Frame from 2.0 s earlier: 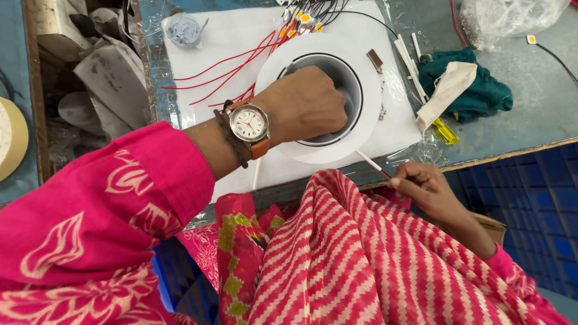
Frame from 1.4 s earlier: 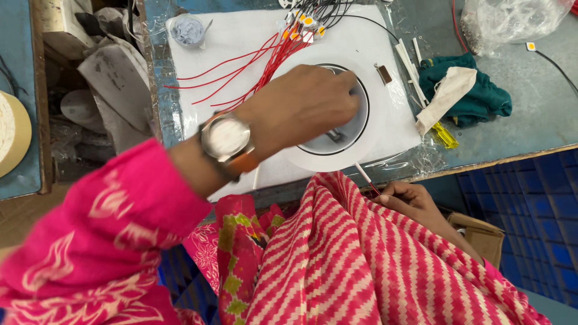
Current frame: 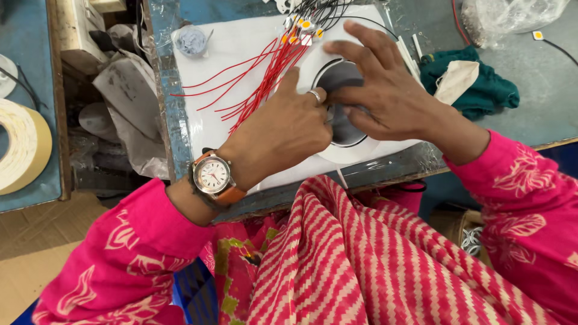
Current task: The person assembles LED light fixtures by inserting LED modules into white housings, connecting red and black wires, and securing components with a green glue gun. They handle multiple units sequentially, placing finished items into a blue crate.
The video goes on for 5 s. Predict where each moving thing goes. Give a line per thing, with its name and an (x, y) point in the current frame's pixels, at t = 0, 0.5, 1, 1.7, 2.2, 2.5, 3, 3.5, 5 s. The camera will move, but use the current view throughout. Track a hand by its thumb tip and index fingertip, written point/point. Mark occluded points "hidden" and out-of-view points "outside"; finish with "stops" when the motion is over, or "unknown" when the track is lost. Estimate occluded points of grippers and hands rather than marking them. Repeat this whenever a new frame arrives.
white round light housing: (341, 101) (339, 102) (331, 107) (332, 104) (331, 108) (330, 107) (328, 107) (331, 106) (341, 111)
left hand: (309, 135)/(297, 137) (310, 131)/(301, 131) (297, 136)/(291, 137) (306, 139)/(305, 138) (305, 141)/(311, 133) (305, 143)/(303, 146) (305, 143)/(305, 141) (305, 144)/(307, 141) (310, 152)/(310, 156)
right hand: (350, 110)/(335, 100) (348, 114)/(330, 108) (346, 117)/(327, 115) (350, 120)/(334, 117) (349, 126)/(335, 122) (353, 119)/(332, 115) (353, 116)/(324, 99) (344, 134)/(324, 109) (349, 179)/(334, 138)

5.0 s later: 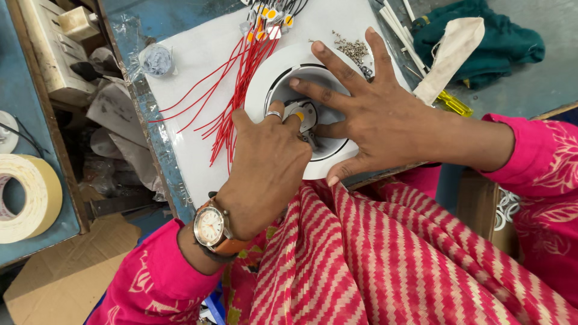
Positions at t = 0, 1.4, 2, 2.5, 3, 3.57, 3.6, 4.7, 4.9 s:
white round light housing: (312, 110) (299, 104) stops
small black cable clamp: hidden hidden hidden (383, 161) (273, 171) (284, 168) (288, 165) (324, 182) (342, 194)
left hand: (289, 158)/(290, 161) (337, 180)/(316, 125) (378, 158)/(377, 145) (370, 163)/(368, 156) (266, 176)/(267, 170) (277, 174)/(278, 168) (280, 173)/(280, 168) (322, 190)/(312, 173) (340, 215)/(333, 199)
right hand: (333, 185)/(314, 137) (379, 71)/(368, 60) (375, 61)/(375, 55) (395, 150)/(401, 144) (354, 27)/(356, 22) (338, 65)/(335, 57) (338, 69)/(335, 56) (336, 173)/(346, 152) (346, 202)/(357, 179)

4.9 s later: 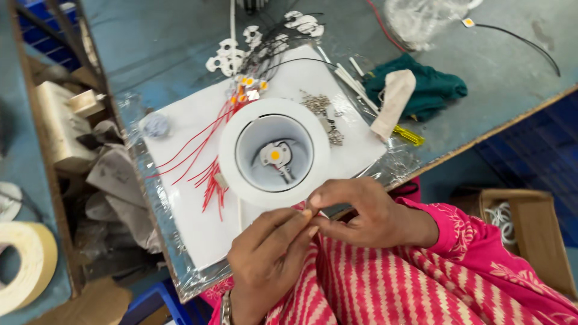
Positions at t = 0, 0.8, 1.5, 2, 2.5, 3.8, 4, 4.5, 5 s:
small black cable clamp: (312, 211) (257, 208) (285, 185) (282, 172) (272, 166) hidden hidden hidden hidden
green electric screwdriver: hidden hidden hidden hidden hidden (326, 42) (350, 53) (338, 76) (322, 80)
left hand: (310, 228)/(302, 213) (250, 209)/(251, 201) (273, 199)/(270, 187) (264, 202)/(262, 177) (267, 172)/(262, 173) (259, 163)/(260, 166) (259, 160)/(260, 161) (263, 160)/(264, 161) (266, 160)/(267, 161)
right hand: (320, 222)/(322, 197) (305, 95)/(306, 95) (296, 187)/(298, 179) (293, 172)/(289, 162) (304, 135)/(305, 122) (403, 34)/(380, 34) (410, 29)/(380, 32) (414, 47)/(340, 69) (414, 58)/(307, 88)

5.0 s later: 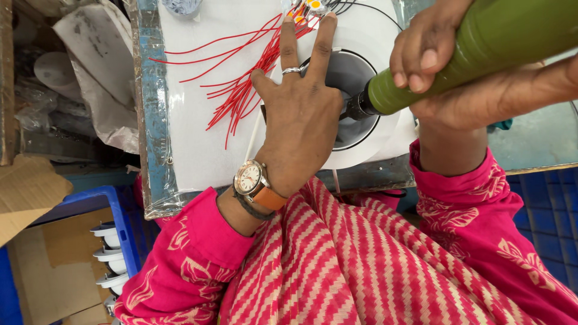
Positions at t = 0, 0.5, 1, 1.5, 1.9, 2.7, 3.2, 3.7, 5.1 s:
green electric screwdriver: (479, 50) (473, 50) (471, 49) (461, 50) (456, 52) (486, 57) (471, 59) (463, 59) (510, 110)
left hand: (315, 109)/(318, 111) (315, 107)/(318, 107) (315, 106)/(317, 108) (316, 105)/(320, 106) (315, 105)/(319, 103) (318, 104)/(318, 104) (341, 179)/(307, 158) (342, 174)/(313, 151) (342, 158)/(326, 140)
right hand: outside/(454, 50) outside/(448, 29) outside/(431, 58) outside/(421, 59) outside/(417, 63) outside/(471, 42) outside/(456, 34) outside/(431, 49) (536, 170)/(410, 88)

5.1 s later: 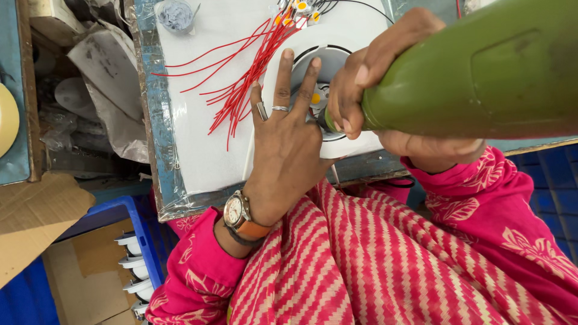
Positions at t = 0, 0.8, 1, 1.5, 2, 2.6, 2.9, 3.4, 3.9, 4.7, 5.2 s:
white round light housing: (325, 92) (325, 92) (325, 92) (332, 88) (331, 92) (330, 96) (341, 95) (343, 96) (341, 89) (350, 93) (340, 82)
LED module with yellow chip: (316, 97) (316, 97) (316, 97) (315, 94) (315, 96) (318, 99) (323, 98) (324, 97) (329, 97) (339, 95) (325, 91)
green electric screwdriver: (461, 83) (466, 50) (457, 49) (457, 80) (452, 74) (468, 60) (477, 87) (465, 84) (433, 24) hidden hidden
left hand: (336, 149)/(320, 132) (329, 146)/(311, 139) (327, 149)/(313, 140) (327, 146)/(317, 132) (334, 149)/(317, 135) (339, 158)/(318, 139) (349, 153)/(325, 131) (357, 147)/(327, 140) (339, 142)/(332, 127) (370, 107)/(337, 68) (310, 60)/(322, 14)
right hand: (478, 136)/(376, 72) outside/(432, 28) (558, 96)/(425, 23) (542, 123)/(421, 65) (534, 110)/(426, 57) (537, 125)/(407, 55) (565, 154)/(428, 72) (512, 64)/(446, 78) (511, 40)/(401, 24) (498, 23)/outside (324, 146)/(327, 125)

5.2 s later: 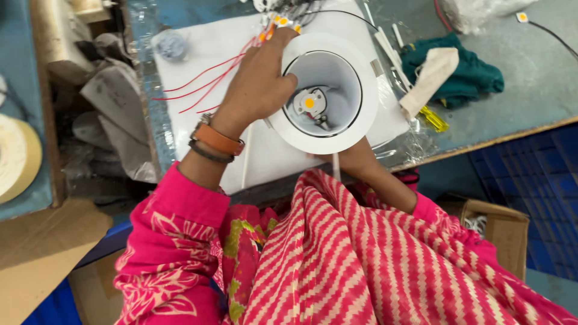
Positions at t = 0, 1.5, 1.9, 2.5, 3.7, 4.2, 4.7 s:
white round light housing: (322, 94) outside outside outside hidden hidden hidden
white round light housing: hidden hidden hidden hidden hidden outside (408, 135)
left hand: (288, 78)/(294, 36) outside outside outside (339, 165)/(321, 141) (320, 156)/(310, 141) (389, 130)/(382, 54)

